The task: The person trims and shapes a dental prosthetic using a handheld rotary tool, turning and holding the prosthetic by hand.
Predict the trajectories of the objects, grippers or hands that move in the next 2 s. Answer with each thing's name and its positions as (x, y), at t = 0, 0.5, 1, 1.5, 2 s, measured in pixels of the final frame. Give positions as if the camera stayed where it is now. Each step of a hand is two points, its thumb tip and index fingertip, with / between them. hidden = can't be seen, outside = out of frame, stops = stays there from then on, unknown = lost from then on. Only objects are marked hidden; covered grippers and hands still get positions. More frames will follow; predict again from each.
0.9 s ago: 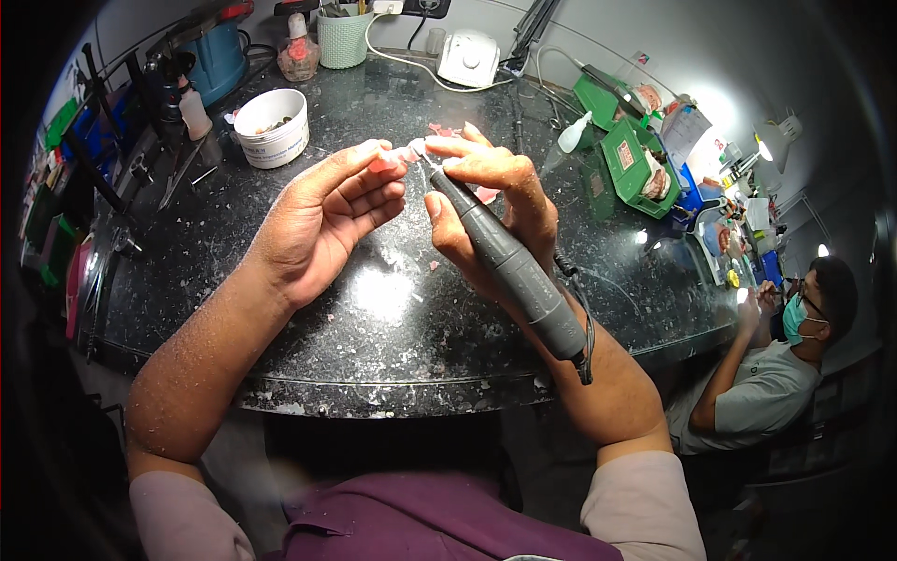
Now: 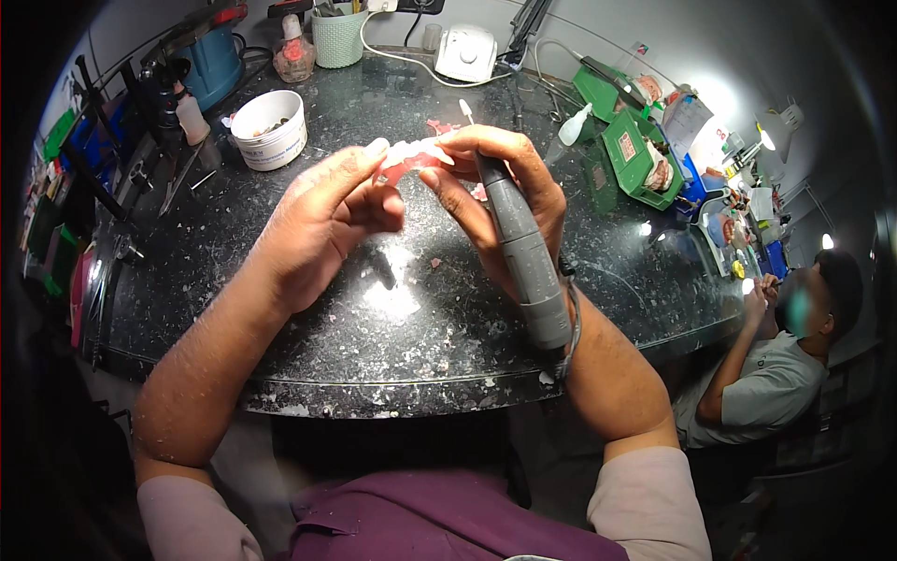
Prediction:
pink dental prosthetic: (413, 156) (405, 148) (401, 150) (397, 155) (392, 155)
dark gray handheld rotary tool: (521, 247) (537, 249) (516, 270) stops
left hand: (366, 147)/(395, 173) (397, 178)/(390, 141) (388, 181)/(386, 150) (384, 176)/(389, 150) (391, 179)/(390, 140)
right hand: (429, 180)/(452, 136) (450, 180)/(466, 135) (431, 201)/(459, 166) (418, 213)/(446, 174) (426, 210)/(452, 167)

